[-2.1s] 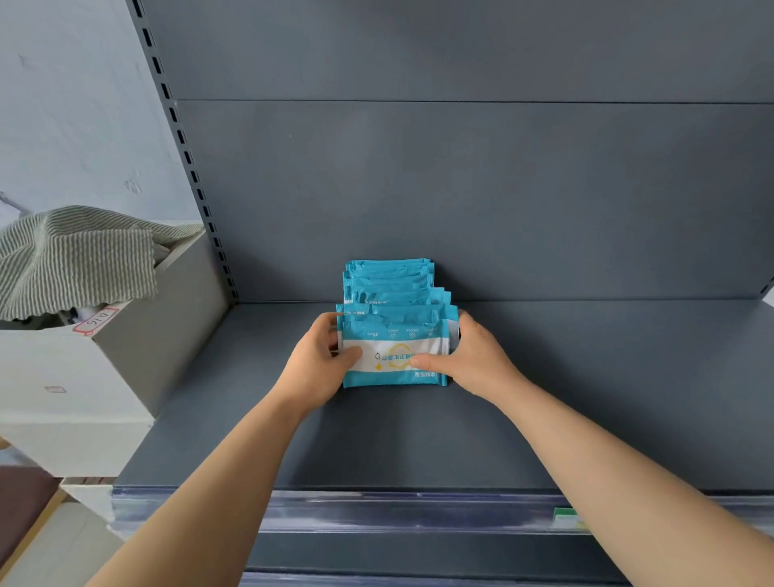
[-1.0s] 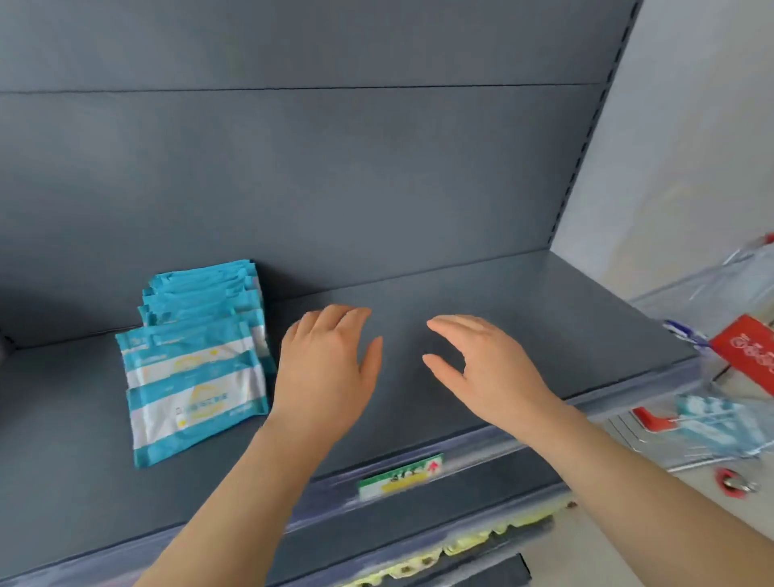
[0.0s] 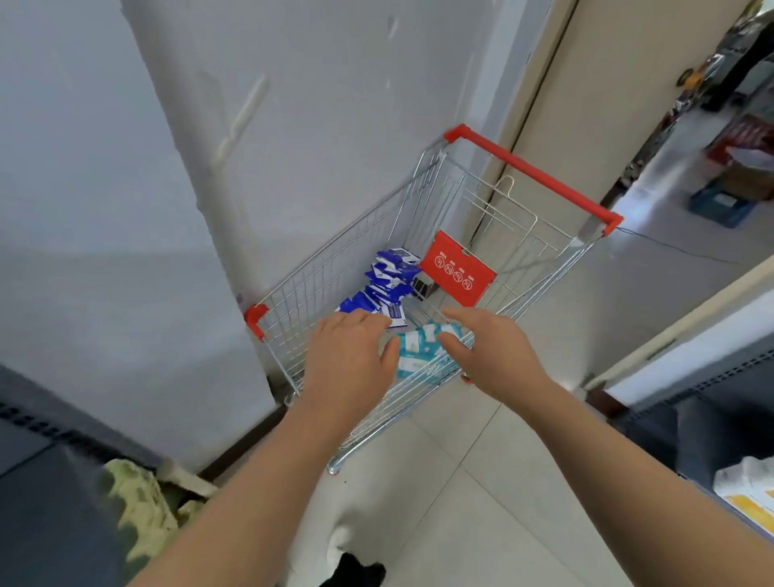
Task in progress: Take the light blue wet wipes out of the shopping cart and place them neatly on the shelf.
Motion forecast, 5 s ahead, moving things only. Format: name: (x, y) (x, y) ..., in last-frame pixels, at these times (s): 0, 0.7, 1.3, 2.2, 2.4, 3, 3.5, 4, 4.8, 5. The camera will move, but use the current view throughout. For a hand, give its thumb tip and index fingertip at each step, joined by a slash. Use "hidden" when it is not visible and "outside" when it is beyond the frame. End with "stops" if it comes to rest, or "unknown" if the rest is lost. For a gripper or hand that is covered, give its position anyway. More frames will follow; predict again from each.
bunch of light blue wet wipes packs: (409, 351) (409, 351) (416, 348) (390, 359) (384, 354) (343, 301) (220, 295) hidden hidden hidden
bunch of light blue wet wipes packs: (435, 343) (435, 343) (442, 342) (425, 356) (425, 356) (385, 277) (312, 182) hidden hidden hidden
left hand: (401, 327)/(394, 306) (410, 318)/(411, 314) (419, 354)/(415, 349) (388, 355)/(380, 355) (382, 345)/(374, 349) (341, 291)/(334, 288) (215, 283)/(211, 271) unknown
right hand: (441, 327)/(438, 301) (439, 311)/(434, 305) (447, 337)/(433, 327) (438, 351)/(431, 348) (436, 347)/(433, 347) (390, 271)/(395, 268) (307, 186)/(306, 176) unknown

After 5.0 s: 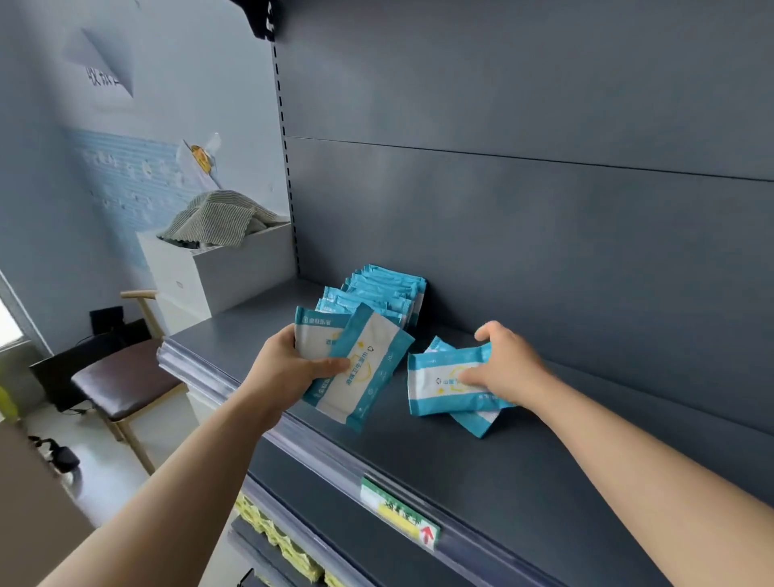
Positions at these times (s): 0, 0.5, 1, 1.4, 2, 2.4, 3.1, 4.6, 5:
light blue wet wipes pack: (345, 305) (345, 305) (345, 305) (345, 305) hidden hidden hidden (363, 303) (367, 301)
bunch of light blue wet wipes packs: (354, 362) (327, 340) (320, 349) (334, 341) (327, 339) (315, 312) stops
bunch of light blue wet wipes packs: (457, 384) (364, 357) (364, 357) (412, 375) (351, 346) (315, 329) (281, 342) (298, 365) (298, 365)
left hand: (351, 359)/(332, 334) (303, 313)/(312, 315) (318, 353)/(305, 339) (330, 341)/(321, 314) (323, 328)/(314, 321) (318, 333)/(312, 337) (305, 342)/(307, 336) (334, 295)/(333, 294) (338, 300)/(340, 297)
right hand: (460, 376)/(475, 342) (380, 345)/(394, 337) (371, 343)/(382, 347) (433, 389)/(478, 361) (407, 374)/(408, 351) (392, 349)/(399, 333) (318, 348)/(332, 289) (396, 308)/(398, 311) (394, 308)/(393, 309)

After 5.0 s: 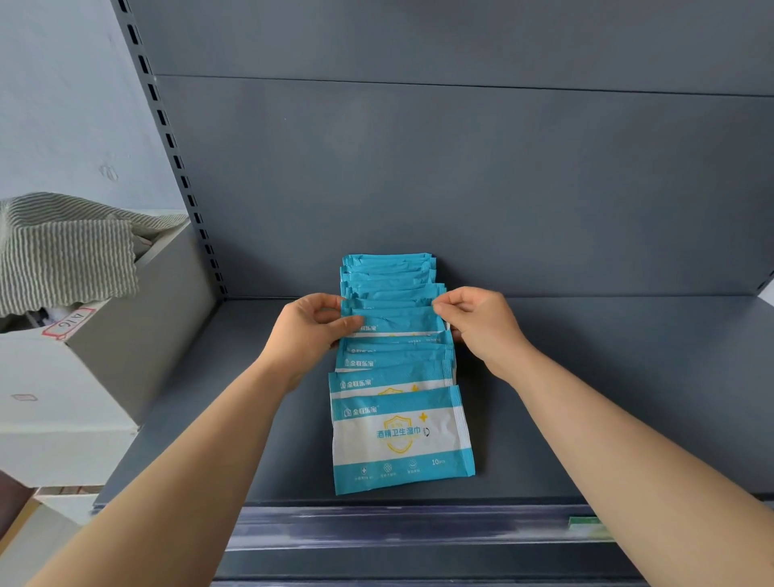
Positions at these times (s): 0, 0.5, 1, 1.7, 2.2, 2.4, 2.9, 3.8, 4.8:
light blue wet wipes pack: (394, 305) (396, 306) (396, 319) (396, 319) (397, 331) (408, 329) (440, 338) (459, 394) (392, 411)
bunch of light blue wet wipes packs: (394, 351) (394, 351) (394, 351) (392, 357) (386, 362) (387, 361) (373, 361) (369, 368) (390, 355)
bunch of light blue wet wipes packs: (400, 432) (400, 432) (400, 432) (394, 414) (398, 423) (398, 423) (399, 416) (385, 418) (390, 378)
left hand: (362, 317)/(354, 312) (347, 300)/(355, 307) (366, 320)/(335, 316) (376, 425)/(339, 343) (384, 425)/(349, 337) (384, 427)/(348, 344) (385, 420)/(347, 340) (364, 415)/(323, 372) (377, 422)/(339, 345)
right hand: (436, 303)/(432, 303) (452, 289)/(440, 291) (458, 301)/(459, 301) (422, 407)/(438, 360) (444, 313)/(432, 318) (460, 299)/(446, 306) (493, 308)/(484, 303) (506, 402)/(503, 379) (416, 419)/(445, 392)

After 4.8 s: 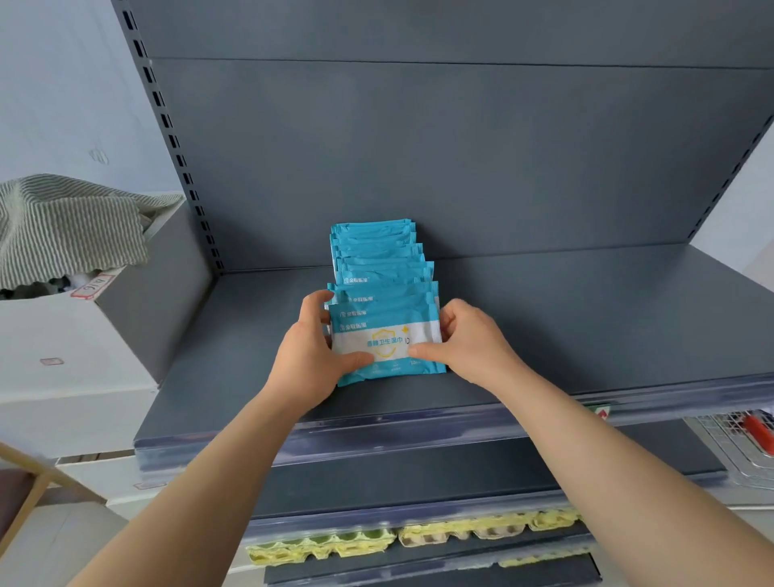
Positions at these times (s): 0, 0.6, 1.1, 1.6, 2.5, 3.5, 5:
light blue wet wipes pack: (388, 345) (392, 364) stops
left hand: (376, 354)/(338, 295) (369, 333)/(336, 281) outside/(761, 369) outside outside outside outside
right hand: (408, 350)/(431, 328) (447, 341)/(461, 303) outside outside outside outside outside

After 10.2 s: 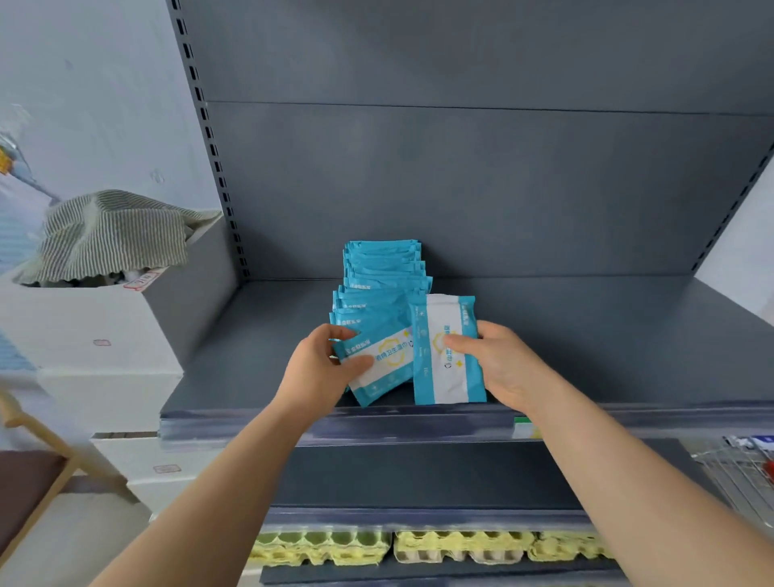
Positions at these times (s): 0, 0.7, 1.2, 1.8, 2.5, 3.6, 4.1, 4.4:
bunch of light blue wet wipes packs: (369, 327) (373, 327) (392, 328) stops
bunch of light blue wet wipes packs: (420, 353) (383, 374) (395, 370) (398, 377) (398, 377) (394, 378) (412, 373) (412, 373)
left hand: (371, 354)/(354, 337) (367, 377)/(340, 346) (373, 374)/(358, 352) (364, 292)/(358, 302) (349, 262)/(337, 265) (366, 350)/(360, 364) (437, 335)/(420, 320) (689, 375)/(661, 363)
right hand: (442, 340)/(436, 332) (383, 370)/(387, 323) (410, 385)/(426, 315) (396, 293)/(413, 281) (415, 256)/(436, 252) (399, 360)/(399, 319) (505, 344)/(504, 322) (741, 391)/(727, 371)

